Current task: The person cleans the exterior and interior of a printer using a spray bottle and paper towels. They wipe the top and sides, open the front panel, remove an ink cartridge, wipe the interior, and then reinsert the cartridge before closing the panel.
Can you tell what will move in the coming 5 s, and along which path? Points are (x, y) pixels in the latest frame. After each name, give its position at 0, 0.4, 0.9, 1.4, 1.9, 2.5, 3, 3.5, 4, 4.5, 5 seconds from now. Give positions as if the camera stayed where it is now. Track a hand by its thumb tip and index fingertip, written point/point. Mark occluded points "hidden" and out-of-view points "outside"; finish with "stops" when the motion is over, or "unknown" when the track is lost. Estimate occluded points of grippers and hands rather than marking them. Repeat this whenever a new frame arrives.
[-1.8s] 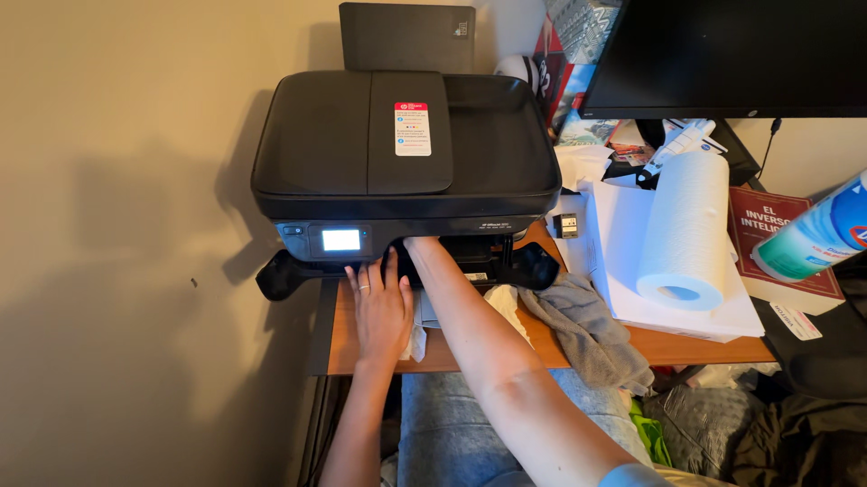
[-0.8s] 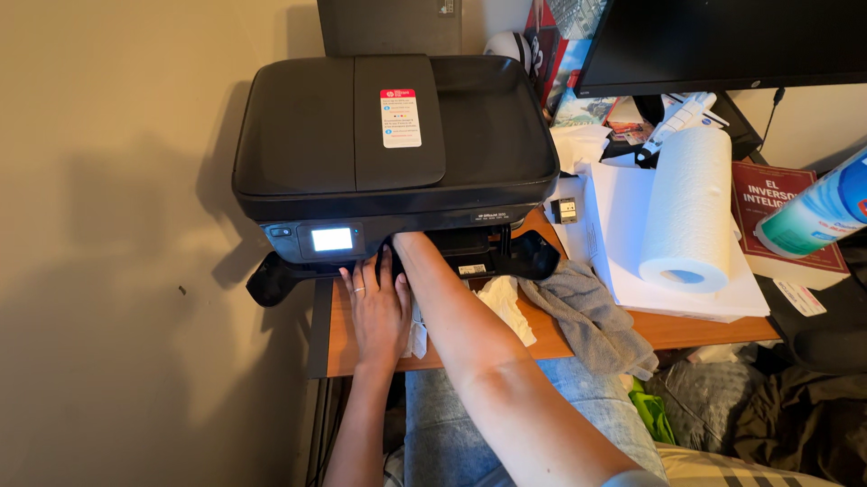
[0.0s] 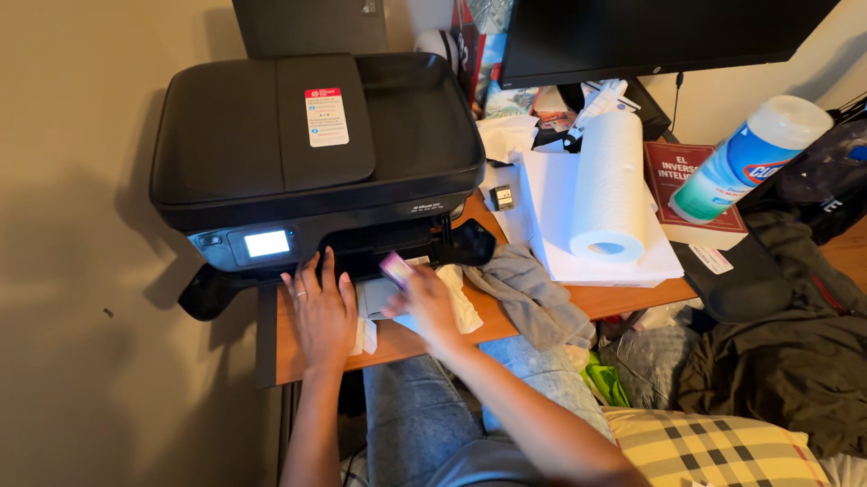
pink-topped ink cartridge: (397, 269) (504, 201) (496, 211) (499, 218) stops
white cleaning wipe: (364, 333) (364, 333) (364, 333) (354, 323) (397, 301) hidden hidden hidden hidden hidden hidden
left hand: (346, 275)/(326, 250) (346, 278)/(327, 254) (348, 276)/(329, 254) (334, 276)/(335, 255) (344, 278)/(334, 257) (346, 280)/(334, 268) (344, 280)/(334, 262) (347, 286)/(334, 274) (345, 284)/(336, 264) stops
right hand: (412, 267)/(406, 263) (514, 206)/(514, 203) (503, 213)/(511, 219) (374, 349)/(357, 329) (417, 302)/(414, 298) (349, 253)/(358, 237) (368, 241)/(394, 248) (309, 253)/(318, 245) (372, 226)/(373, 213) (327, 253)/(333, 252) (383, 217)/(388, 218)

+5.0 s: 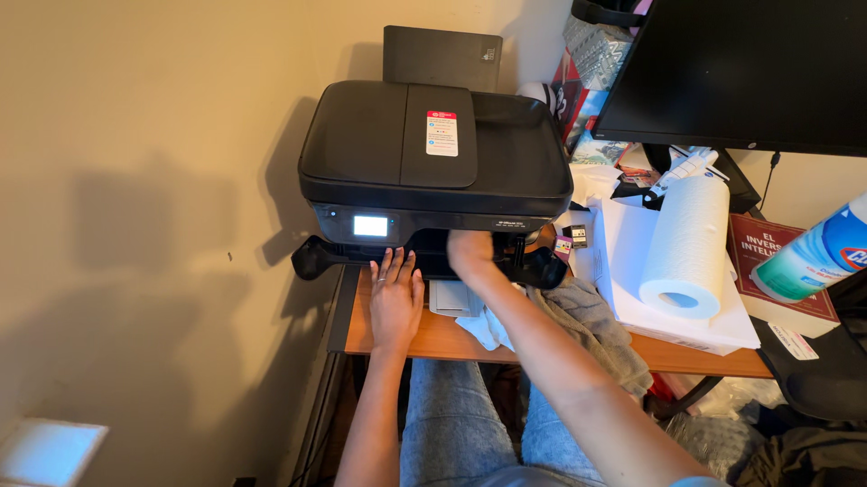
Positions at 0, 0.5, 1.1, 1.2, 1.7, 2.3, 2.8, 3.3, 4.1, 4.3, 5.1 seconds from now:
white cleaning wipe: hidden hidden (466, 253) (457, 283) (528, 318) (475, 248) (442, 244) (413, 241) (434, 265) (441, 273) (468, 330)
crumpled white paper towel: (488, 327) (488, 327) (488, 327) (488, 327) (488, 327) (488, 327) (488, 327) (488, 327) (488, 327) (488, 327) (525, 300)
left hand: (417, 270)/(411, 254) (415, 274)/(406, 260) (416, 271)/(409, 253) (415, 271)/(408, 253) (413, 271)/(407, 254) (414, 271)/(408, 255) (415, 268)/(408, 252) (417, 271)/(404, 254) (416, 269)/(404, 254) (411, 264)/(406, 248) (445, 327)/(403, 248)
right hand: (454, 226)/(457, 228) (385, 248)/(392, 252) (471, 277)/(471, 258) (484, 289)/(481, 270) (527, 294)/(512, 279) (480, 261)/(475, 239) (454, 245)/(453, 239) (419, 243)/(418, 237) (412, 255)/(404, 250) (459, 289)/(451, 276) (528, 323)/(523, 310)

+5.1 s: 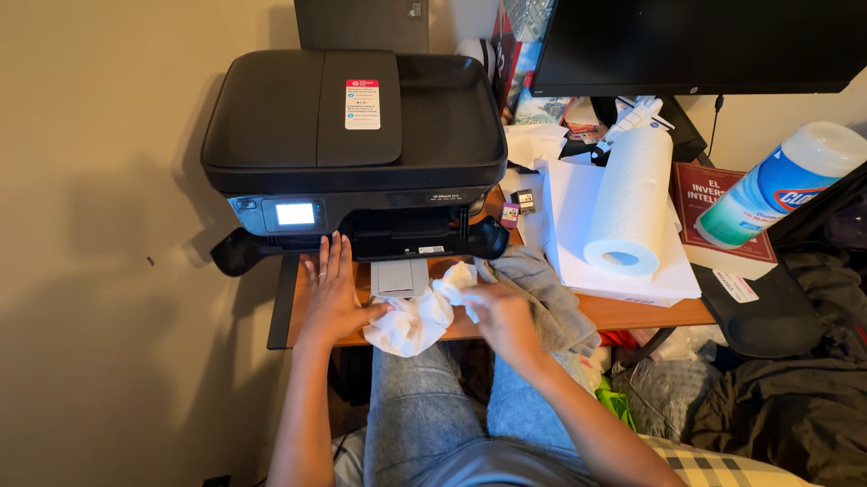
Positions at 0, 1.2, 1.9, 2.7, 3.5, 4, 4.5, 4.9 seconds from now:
crumpled white paper towel: (458, 284) hidden hidden hidden hidden hidden (398, 218) (391, 218)
left hand: (391, 315)/(341, 237) (375, 293)/(343, 238) (376, 291)/(345, 245) (372, 280)/(348, 243) stops
right hand: (472, 305)/(467, 291) (383, 215)/(386, 205) (354, 235)/(365, 235) (398, 213)/(412, 214) (390, 216)/(394, 214) (357, 228)/(359, 229) (417, 234)/(415, 231) (400, 237)/(400, 241)

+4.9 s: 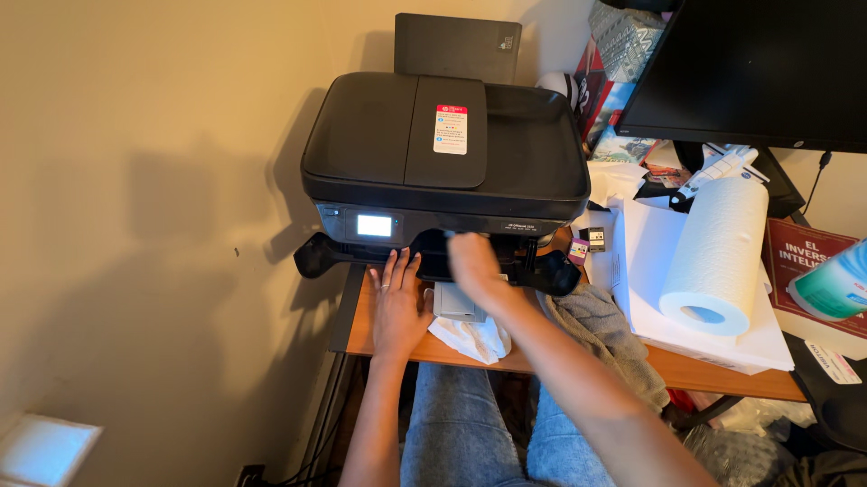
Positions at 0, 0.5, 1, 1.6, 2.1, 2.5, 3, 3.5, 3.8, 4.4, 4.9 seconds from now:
crumpled white paper towel: (451, 235) (460, 240) (468, 242) (488, 251) (507, 258) (468, 237) (504, 260) (513, 290) (497, 265) (504, 265) (478, 267)
right hand: (458, 255)/(458, 259) (472, 259)/(473, 259) (479, 268)/(473, 253) (423, 257)/(421, 254) (517, 290)/(502, 269) (477, 263)/(465, 244) (513, 287)/(501, 277) (519, 290)/(516, 274) (486, 292)/(486, 292) (508, 287)/(498, 272) (492, 280)/(483, 261)

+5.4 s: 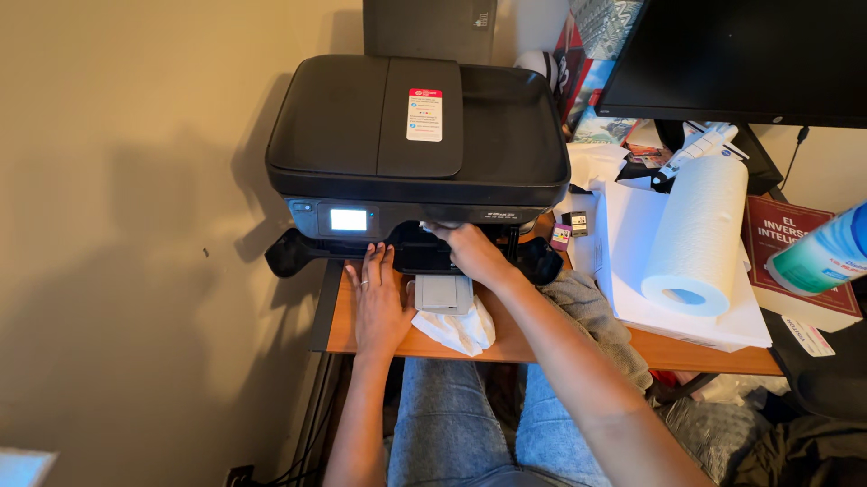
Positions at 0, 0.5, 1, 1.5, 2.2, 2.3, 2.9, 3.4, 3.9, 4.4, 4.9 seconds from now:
crumpled white paper towel: (436, 225) hidden hidden hidden hidden (372, 247) (368, 246) (374, 251) (383, 255) (391, 250) (520, 313)
right hand: (461, 249)/(451, 238) (442, 231)/(441, 226) (405, 216)/(408, 205) (392, 246)/(392, 242) (389, 251)/(380, 243) (399, 262)/(380, 245) (411, 255)/(380, 242) (405, 251)/(375, 245) (412, 252)/(378, 247) (410, 253)/(392, 247) (518, 325)/(510, 310)

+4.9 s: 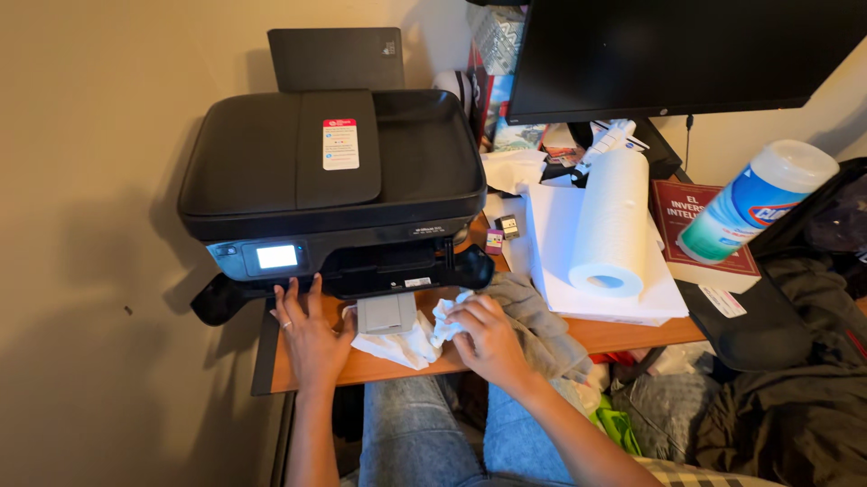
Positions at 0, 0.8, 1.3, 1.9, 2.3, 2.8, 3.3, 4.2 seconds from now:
black ink cartridge: (507, 226) (515, 228) (519, 229) (424, 328) (407, 305) (395, 248) hidden hidden
crumpled white paper towel: (450, 318) (461, 370) stops
right hand: (454, 330)/(445, 316) (504, 221)/(514, 225) (511, 216)/(535, 213) (428, 345)/(425, 320) (411, 325)/(404, 303) (397, 258)/(392, 249) (385, 207)/(393, 196) (372, 191)/(377, 179)

